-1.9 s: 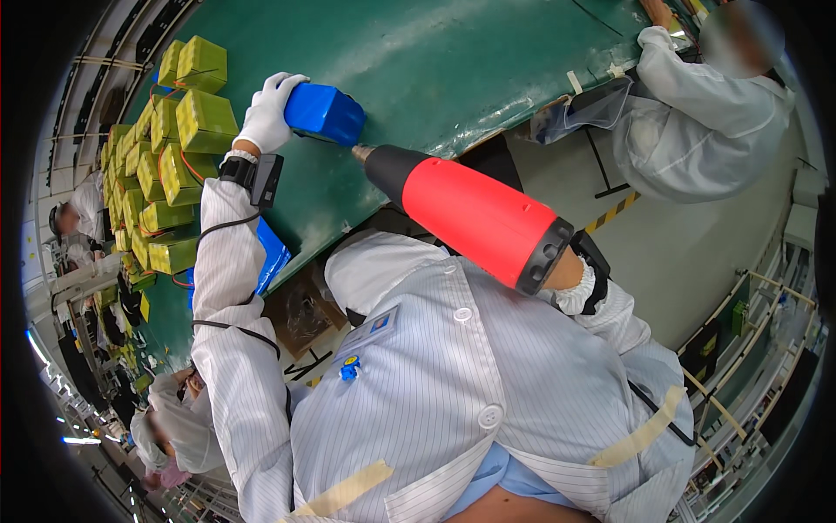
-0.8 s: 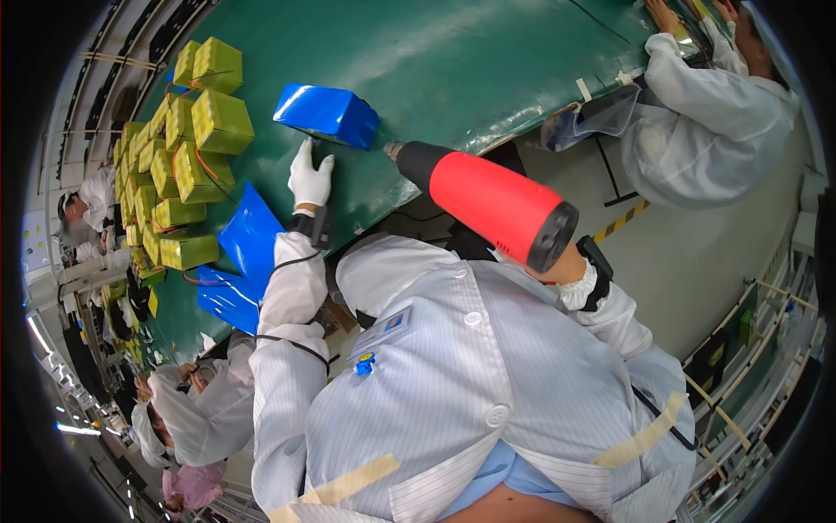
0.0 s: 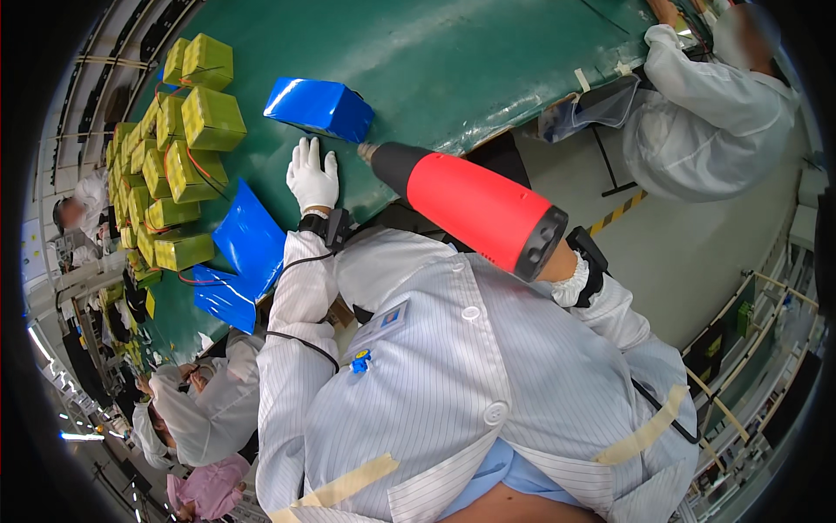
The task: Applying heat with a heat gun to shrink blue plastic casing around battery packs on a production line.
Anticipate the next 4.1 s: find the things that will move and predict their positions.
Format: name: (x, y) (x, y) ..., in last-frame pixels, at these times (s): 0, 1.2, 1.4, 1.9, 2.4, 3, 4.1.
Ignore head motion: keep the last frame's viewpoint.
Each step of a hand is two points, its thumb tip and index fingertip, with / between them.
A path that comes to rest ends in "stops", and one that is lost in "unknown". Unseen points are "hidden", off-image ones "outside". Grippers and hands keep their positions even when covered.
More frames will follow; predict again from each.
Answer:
red heat gun: (468, 205) (461, 214) (463, 206) (471, 185) (477, 183) (467, 196) (476, 199)
right hand: (485, 257)/(481, 218) (478, 268)/(481, 223) (478, 261)/(480, 224) (481, 246)/(491, 205) (484, 241)/(482, 211) (484, 252)/(484, 213) (490, 265)/(500, 202)

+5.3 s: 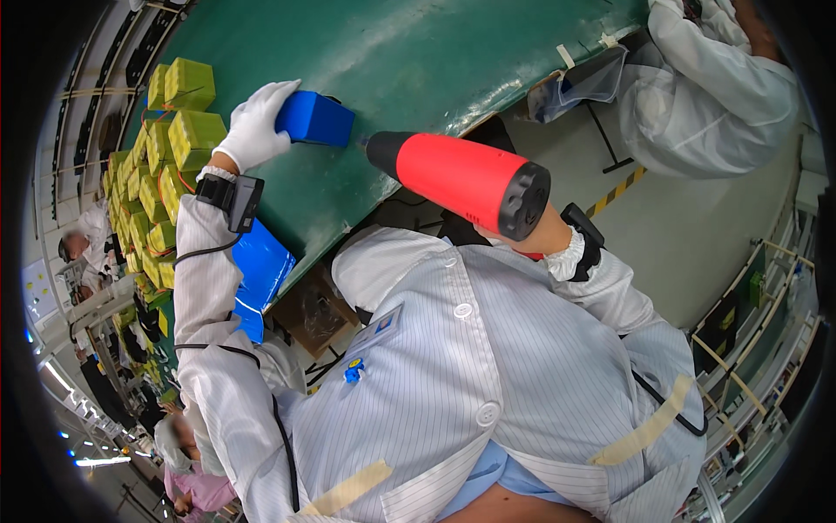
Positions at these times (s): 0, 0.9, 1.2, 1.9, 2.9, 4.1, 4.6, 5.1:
red heat gun: (457, 177) (507, 71) (428, 55) (299, 37) (199, 130) (190, 88) outside outside
blue-wrapped battery pack: (315, 119) (316, 127) (318, 129) (330, 123) (330, 123) (330, 123) (330, 107) (328, 121)
left hand: (279, 127)/(297, 82) (309, 160)/(263, 131) (309, 164)/(265, 142) (343, 186)/(314, 170) (341, 184)/(314, 170) (330, 187)/(305, 174) (326, 158)/(277, 144) (379, 114)/(323, 81)
right hand: (474, 232)/(468, 197) (536, 158)/(528, 117) (464, 158)/(471, 108) (325, 97)/(377, 64) (210, 195)/(266, 132) (199, 138)/(247, 92) outside outside

